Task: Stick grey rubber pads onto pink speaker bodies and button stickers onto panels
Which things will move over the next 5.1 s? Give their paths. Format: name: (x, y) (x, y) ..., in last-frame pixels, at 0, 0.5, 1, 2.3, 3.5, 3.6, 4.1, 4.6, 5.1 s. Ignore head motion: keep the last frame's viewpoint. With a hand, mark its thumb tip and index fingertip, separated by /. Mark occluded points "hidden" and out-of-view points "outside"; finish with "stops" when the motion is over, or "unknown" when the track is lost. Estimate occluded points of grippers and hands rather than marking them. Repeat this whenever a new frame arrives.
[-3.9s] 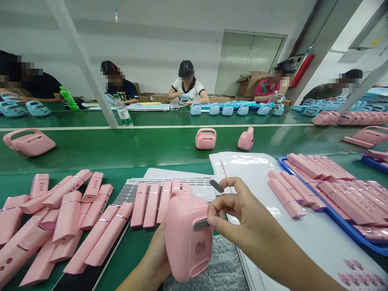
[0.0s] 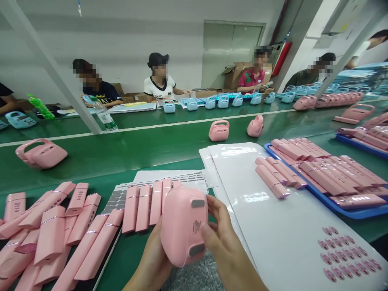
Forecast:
pink speaker with handle: (184, 226) (215, 234) (184, 145) (244, 137) stops
grey rubber pad: (198, 204) (218, 224) hidden hidden hidden hidden hidden hidden hidden
grey rubber pad: (196, 250) (214, 278) hidden hidden hidden hidden hidden hidden hidden
pink microphone with buttons: (272, 182) (272, 182) (272, 182) (287, 199) (283, 224) (285, 224) (289, 224) (291, 224) (270, 206)
round pink cartoon sticker: hidden hidden hidden hidden (326, 209) (314, 204) (300, 203) (300, 205) (271, 188)
left hand: (183, 218)/(185, 205) (193, 222)/(191, 208) (162, 153)/(162, 151) (296, 205)/(291, 203) (280, 202)/(295, 215) (279, 204)/(299, 223) (281, 205)/(300, 225) (283, 204)/(301, 221) (282, 194)/(270, 193)
right hand: (204, 218)/(206, 196) (225, 218)/(213, 196) (291, 228)/(281, 219) (324, 222)/(312, 202) (329, 203)/(351, 204) (318, 199)/(340, 201) (306, 202)/(323, 199) (305, 202)/(318, 201) (346, 232)/(341, 218)

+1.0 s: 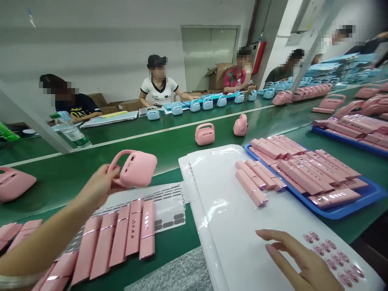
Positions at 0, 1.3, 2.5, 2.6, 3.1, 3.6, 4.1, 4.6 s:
pink speaker with handle: (135, 169) (200, 152) stops
pink microphone with buttons: (251, 188) (263, 209) (259, 241) (260, 241) (263, 242) (265, 242) (244, 221) (248, 212)
round pink cartoon sticker: hidden hidden (293, 224) (280, 219) (268, 219) (268, 220) (243, 199) (246, 194)
left hand: (125, 174)/(124, 171) (269, 218)/(266, 214) (253, 215)/(271, 227) (253, 217)/(274, 238) (255, 219)/(275, 241) (256, 218)/(276, 235) (255, 206)/(246, 203) (248, 186)/(254, 181)
right hand: (266, 245)/(258, 233) (299, 232)/(287, 210) (299, 214)/(320, 213) (287, 211)/(309, 211) (277, 215)/(293, 210) (276, 215)/(288, 213) (323, 239)/(317, 223) (313, 236)/(305, 223)

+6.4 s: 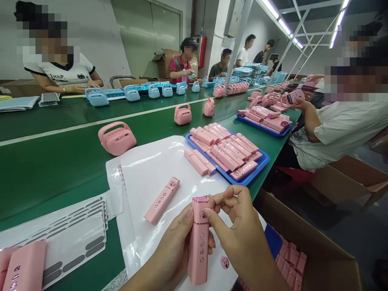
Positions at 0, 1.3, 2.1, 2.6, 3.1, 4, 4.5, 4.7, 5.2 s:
pink microphone with buttons: (199, 240) (163, 205) stops
pink microphone with buttons: (196, 162) (196, 160) (192, 211) hidden hidden (190, 225) (161, 220) stops
pink microphone with buttons: (204, 161) (204, 161) (204, 161) (204, 161) (204, 161) (204, 161) (203, 160) (202, 159) (210, 178)
round pink cartoon sticker: (204, 213) (172, 191) stops
round pink cartoon sticker: hidden (237, 202) (234, 205) (216, 215) (203, 218) (191, 211) hidden hidden hidden
left hand: (192, 207)/(206, 200) (199, 177)/(205, 171) (186, 233)/(195, 206) unknown
right hand: (210, 208)/(220, 202) (235, 204)/(231, 191) (234, 202)/(236, 192) (217, 207)/(229, 199) (209, 211)/(212, 199) (223, 200)/(221, 199) (237, 214)/(233, 205) (238, 215)/(232, 210) (237, 213)/(238, 200)

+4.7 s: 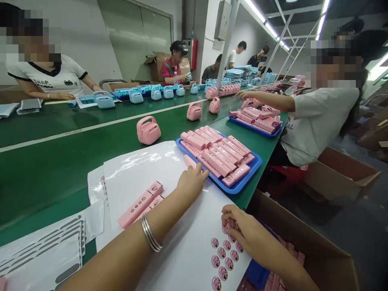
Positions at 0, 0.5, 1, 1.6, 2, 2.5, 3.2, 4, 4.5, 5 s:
pink microphone with buttons: (141, 205) (141, 205) (141, 205) (141, 205) (141, 205) (141, 205) (141, 205) (146, 222) (143, 216) (147, 216)
pink microphone with buttons: (150, 209) (150, 209) (150, 209) (150, 209) (150, 209) (150, 209) (150, 209) (163, 222) (158, 216) (161, 213)
pink microphone with buttons: (143, 242) (143, 242) (143, 242) (143, 242) (143, 242) (143, 242) (143, 242) (176, 229) (168, 219) (177, 214)
pink microphone with buttons: (193, 165) (201, 187) (196, 288) (193, 258) (194, 258) (193, 259) (191, 254) (188, 234) (180, 221) (176, 142)
round pink cartoon sticker: (155, 188) (155, 188) (155, 188) (155, 188) (155, 188) (155, 188) (155, 188) (142, 200) (133, 210) (133, 210)
round pink cartoon sticker: hidden hidden (163, 217) (163, 217) (163, 217) (163, 217) (163, 217) (175, 212) (172, 203) (169, 196)
round pink cartoon sticker: (227, 227) (229, 232) (211, 227) (189, 236) (188, 236) (189, 236) (190, 232) (176, 201) (169, 200) hidden
left hand: (197, 178)/(203, 176) (192, 179)/(195, 182) (196, 239)/(190, 223) (201, 284)/(191, 251) (200, 282)/(191, 251) (199, 285)/(191, 252) (189, 276)/(188, 246) (158, 225)/(160, 205) (165, 228)/(171, 209) (172, 229)/(178, 214)
right hand: (230, 227)/(224, 222) (229, 225)/(230, 211) (212, 219)/(221, 208) (193, 226)/(192, 212) (191, 227)/(194, 213) (194, 228)/(196, 214) (203, 234)/(202, 222) (174, 238)/(169, 206) (175, 207)/(170, 188) (170, 153)/(172, 148)

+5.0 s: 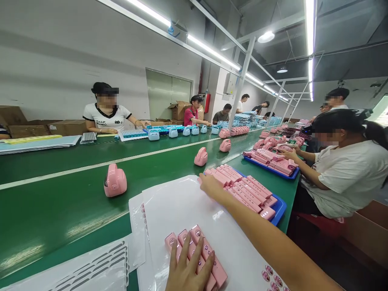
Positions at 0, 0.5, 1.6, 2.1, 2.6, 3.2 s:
pink microphone with buttons: (192, 255) (192, 255) (192, 255) (192, 255) (192, 255) (183, 251)
pink microphone with buttons: (209, 256) (209, 256) (209, 256) (204, 199) (212, 180) (215, 181)
pink microphone with buttons: (204, 179) (213, 173) (212, 179) (212, 179) hidden hidden
round pink cartoon sticker: (184, 237) (184, 235) (184, 235) hidden hidden (175, 237)
left hand: (205, 271)/(213, 252) (210, 267)/(213, 250) (199, 266)/(200, 239) (197, 265)/(193, 235) (196, 271)/(197, 236) (154, 186)/(146, 178)
right hand: (199, 187)/(200, 183) (203, 176)/(203, 170) (204, 204)/(202, 193) (207, 208)/(205, 199) (209, 185)/(209, 178) (178, 278)/(170, 271)

